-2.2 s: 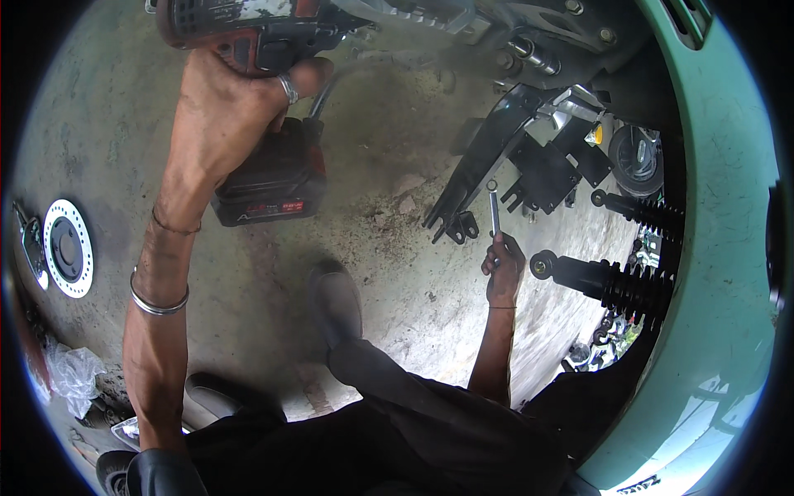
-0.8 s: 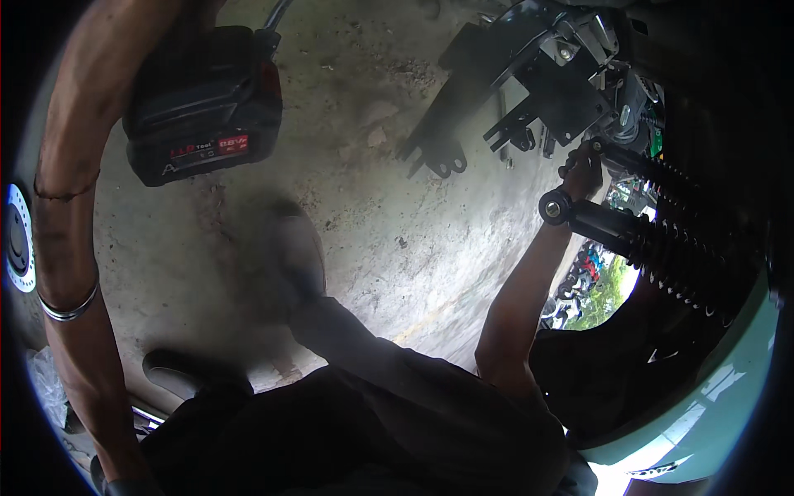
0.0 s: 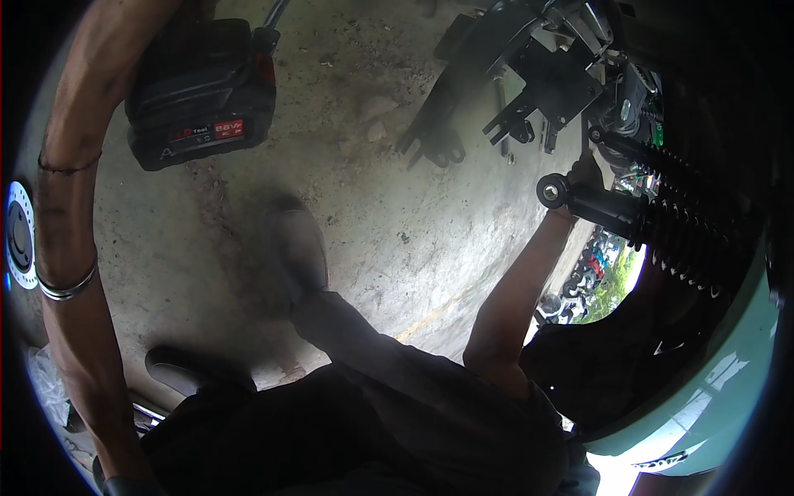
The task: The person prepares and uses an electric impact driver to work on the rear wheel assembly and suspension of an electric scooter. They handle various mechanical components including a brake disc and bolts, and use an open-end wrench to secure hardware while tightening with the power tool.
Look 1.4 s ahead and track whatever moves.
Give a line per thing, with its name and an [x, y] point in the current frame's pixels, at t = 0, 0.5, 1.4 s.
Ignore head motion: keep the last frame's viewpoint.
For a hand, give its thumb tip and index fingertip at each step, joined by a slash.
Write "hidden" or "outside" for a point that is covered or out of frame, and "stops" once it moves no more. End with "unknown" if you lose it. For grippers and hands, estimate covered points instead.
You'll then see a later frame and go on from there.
right hand: [570, 143]/[574, 137] [602, 121]/[611, 113] [613, 105]/[616, 95]

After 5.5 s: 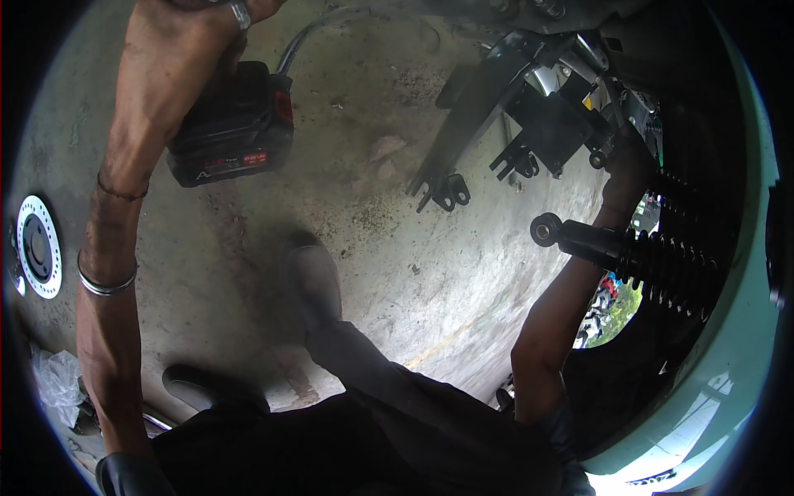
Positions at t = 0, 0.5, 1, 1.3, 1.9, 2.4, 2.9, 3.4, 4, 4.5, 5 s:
cordless impact driver: [230, 93] [253, 86] [252, 80] [254, 80] [258, 84] [260, 94] [263, 91] [266, 81] [256, 88] [153, 93] [53, 158]
silver combination wrench: hidden hidden [626, 121] [627, 121] [630, 120] [625, 121] [629, 120] [628, 119] [628, 121] [627, 121] [596, 207]
left hand: outside outside outside outside outside [329, 8]/outside [301, 5]/[285, 3] outside [310, 13]/[280, 22] [180, 57]/[169, 56] [74, 128]/[71, 128]

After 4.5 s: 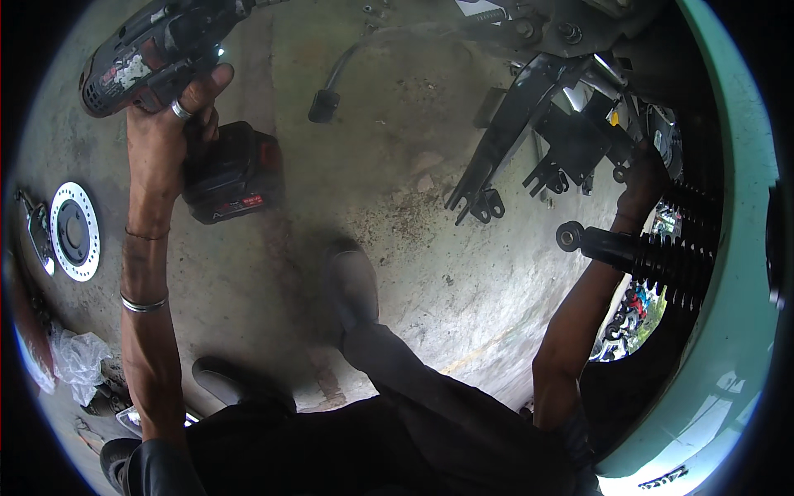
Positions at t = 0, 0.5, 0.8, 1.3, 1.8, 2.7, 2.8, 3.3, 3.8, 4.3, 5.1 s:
cordless impact driver: [196, 105] [78, 173] [84, 185] [88, 190] [93, 180] [89, 192] [89, 189] [93, 169] [96, 182] [92, 183] [99, 208]
silver combination wrench: [635, 126] [609, 211] [472, 252] [282, 213] stops
black metal swingarm: [533, 126] [533, 126] [533, 126] [533, 126] [541, 131] [574, 149] [574, 145] [535, 125] [536, 125] [573, 146] [547, 141]
left hand: [222, 73]/[209, 72] [113, 132]/[109, 132] [131, 154]/[121, 144] [134, 167]/[124, 154] [136, 160]/[128, 151] [135, 163]/[129, 149] [131, 164]/[124, 151] [131, 147]/[123, 148] [135, 158]/[123, 150] [130, 156]/[116, 145] [226, 187]/[239, 163]
right hand: [643, 146]/[644, 142] [601, 236]/[599, 225] [469, 277]/[460, 271] [421, 223]/[416, 223] [461, 180]/[459, 188] [516, 231]/[516, 249] [518, 230]/[517, 252] [457, 184]/[461, 196] [458, 170]/[459, 182] [517, 236]/[516, 257] [640, 239]/[640, 223]

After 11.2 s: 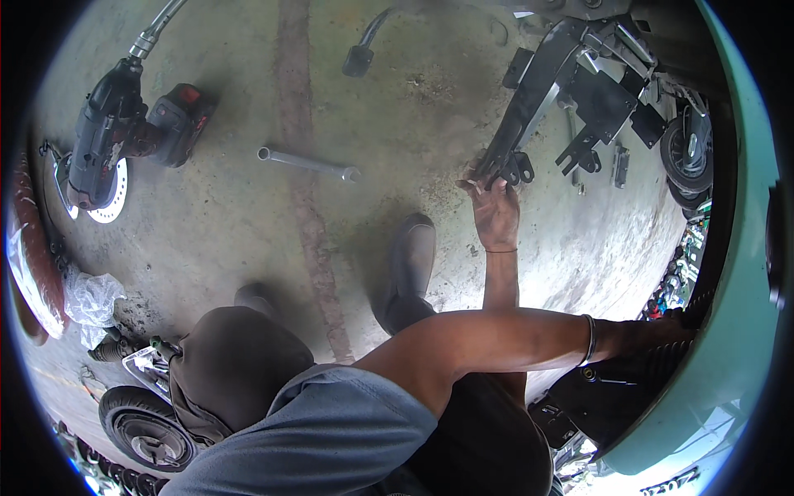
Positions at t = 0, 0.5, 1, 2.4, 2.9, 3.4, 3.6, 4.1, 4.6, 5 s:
black metal swingarm: [561, 99] [645, 155] [618, 137] [601, 124] [598, 123] [606, 126] [607, 125] [585, 115] [578, 111] [596, 126]
black coil shock absorber: hidden hidden [640, 364] [643, 345] stops
black coil shock absorber: hidden hidden [690, 301] [691, 273] [693, 271] [696, 274] [696, 270] [695, 270] [694, 267] [697, 274]
right hand: [504, 179]/[484, 157] [640, 293]/[594, 237] [604, 287]/[575, 215] [585, 257]/[558, 234] [563, 228]/[545, 212] [571, 239]/[544, 228] [574, 238]/[540, 224] [570, 218]/[527, 200] [553, 206]/[505, 199] [542, 207]/[488, 191]

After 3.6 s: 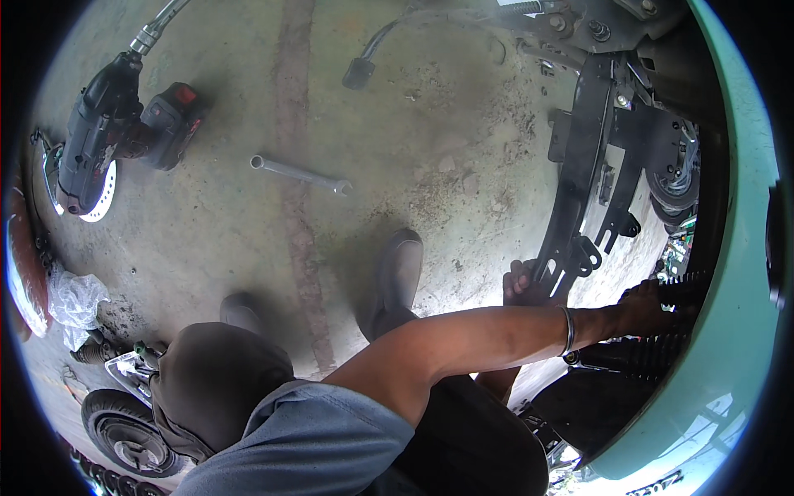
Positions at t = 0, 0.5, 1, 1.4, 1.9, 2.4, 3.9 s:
black metal swingarm: [600, 155] [579, 143] [573, 140] [589, 155] [576, 136] [567, 138] [560, 126]
black coil shock absorber: [628, 356] [627, 352] [626, 352] [627, 357] [624, 348] [626, 351] [611, 283]
black coil shock absorber: [676, 291] [675, 291] [675, 289] [677, 295] [672, 288] [676, 284] [660, 219]
left hand: [673, 316]/[666, 296] [668, 316]/[656, 299] [666, 316]/[657, 295] [669, 320]/[659, 300] [664, 316]/[656, 294] [679, 314]/[657, 287] [613, 248]/[592, 271]
right hand: [560, 259]/[528, 245] [557, 240]/[516, 221] [541, 229]/[495, 220] [530, 229]/[478, 210] [535, 241]/[495, 207] [509, 223]/[489, 202] [522, 253]/[518, 235]

